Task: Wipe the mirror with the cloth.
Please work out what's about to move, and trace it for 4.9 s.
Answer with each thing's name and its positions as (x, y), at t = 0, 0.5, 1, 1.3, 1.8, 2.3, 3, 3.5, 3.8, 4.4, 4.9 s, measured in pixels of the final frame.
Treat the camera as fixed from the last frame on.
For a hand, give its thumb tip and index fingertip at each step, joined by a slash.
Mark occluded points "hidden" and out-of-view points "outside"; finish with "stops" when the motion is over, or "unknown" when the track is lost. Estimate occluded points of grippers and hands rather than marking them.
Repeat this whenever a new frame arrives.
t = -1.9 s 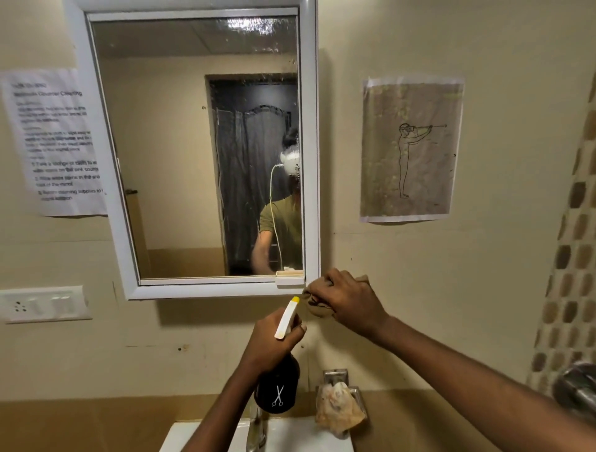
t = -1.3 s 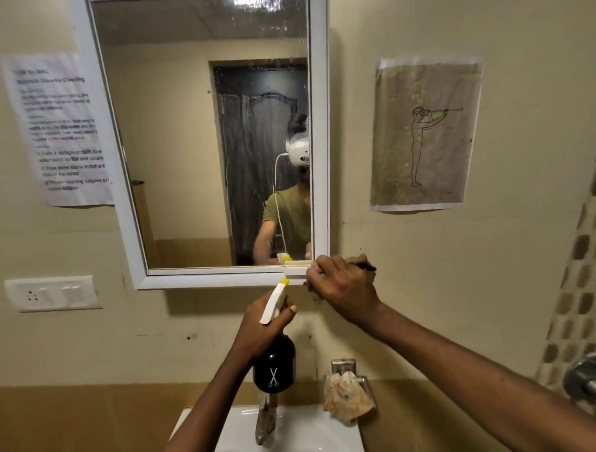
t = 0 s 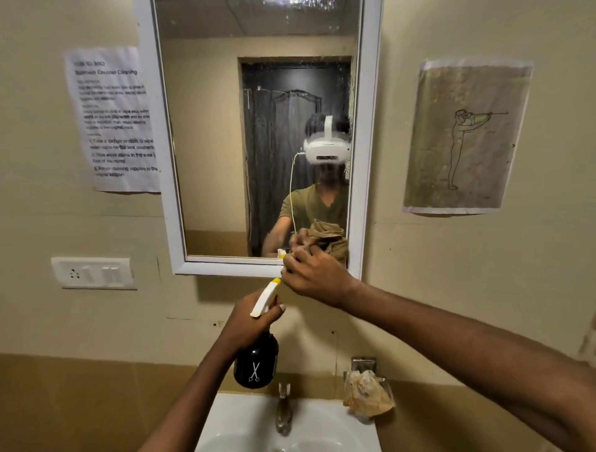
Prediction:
black spray bottle: (256, 351) (232, 349) (210, 353) (206, 342) (189, 350) (171, 358) (180, 345) (149, 347) (146, 336) (116, 319) (111, 277)
brown cloth: (324, 248) (306, 248) (295, 250) (294, 250) (294, 252) (281, 252) (282, 255) (223, 253) (254, 254) (209, 270) (206, 251)
left hand: (283, 305)/(277, 310) (257, 304)/(257, 309) (238, 306)/(236, 312) (226, 296)/(224, 304) (212, 301)/(209, 309) (192, 309)/(190, 317) (202, 297)/(197, 307) (173, 299)/(171, 307) (173, 290)/(168, 300) (151, 275)/(144, 286) (133, 223)/(139, 242)
right hand: (297, 269)/(295, 268) (279, 270)/(277, 270) (271, 274)/(267, 275) (265, 270)/(264, 274) (265, 272)/(264, 275) (255, 275)/(254, 275) (254, 275)/(253, 275) (198, 278)/(199, 278) (223, 275)/(222, 274) (175, 274)/(179, 270) (170, 253)/(168, 248)

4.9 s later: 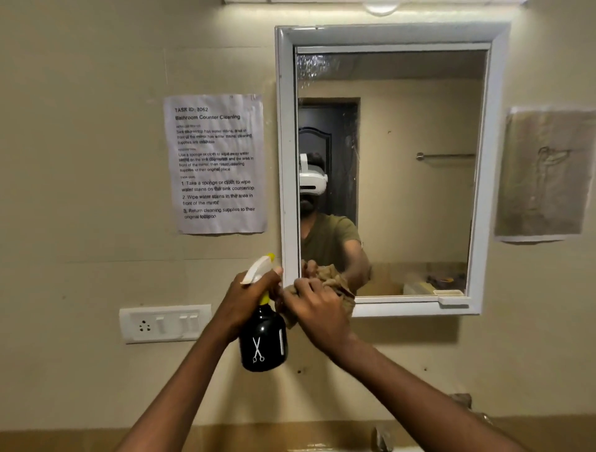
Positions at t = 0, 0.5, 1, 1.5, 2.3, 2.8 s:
black spray bottle: (263, 330) (260, 312) (261, 282) (262, 210) (261, 194) (258, 149)
brown cloth: (333, 293) (333, 282) (334, 265) (334, 200) (331, 201) (337, 143)
left hand: (282, 268)/(281, 288) (283, 246)/(284, 266) (284, 215)/(281, 234) (288, 134)/(287, 162) (282, 116)/(279, 145) (270, 58)/(277, 97)
right hand: (294, 297)/(291, 292) (287, 281)/(289, 277) (286, 267)/(287, 260) (282, 192)/(284, 182) (289, 215)/(287, 200) (280, 126)/(281, 120)

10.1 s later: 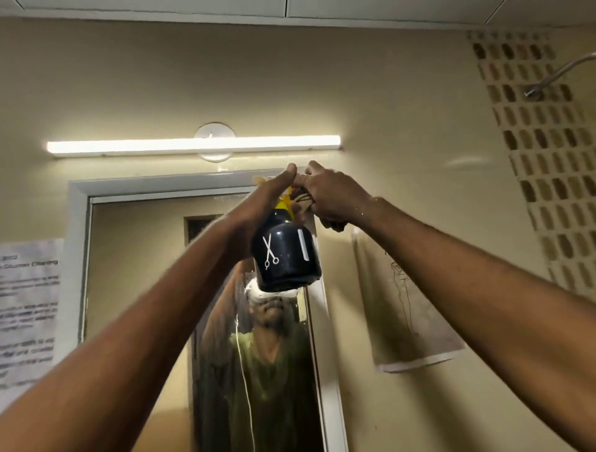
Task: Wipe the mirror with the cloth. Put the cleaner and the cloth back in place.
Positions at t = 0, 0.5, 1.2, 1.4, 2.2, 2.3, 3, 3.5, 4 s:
black spray bottle: (284, 246) (285, 343) outside outside outside outside outside hidden hidden
brown cloth: (319, 209) (317, 291) (297, 395) (280, 426) outside outside outside outside hidden
left hand: (297, 170)/(313, 208) (301, 257)/(310, 280) (234, 420)/(239, 401) outside/(218, 446) outside outside outside unknown
right hand: (301, 197)/(291, 182) (309, 279)/(303, 262) (288, 377)/(281, 348) (269, 407)/(268, 364) outside outside outside outside unknown

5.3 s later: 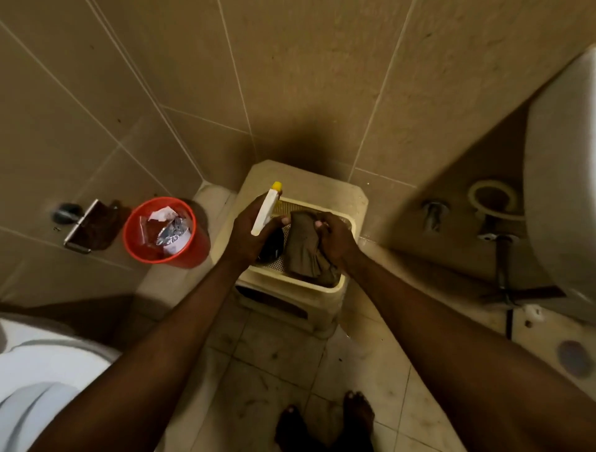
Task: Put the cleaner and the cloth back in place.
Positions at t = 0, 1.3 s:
right hand: (318, 224)/(312, 223) (315, 265)/(316, 251)

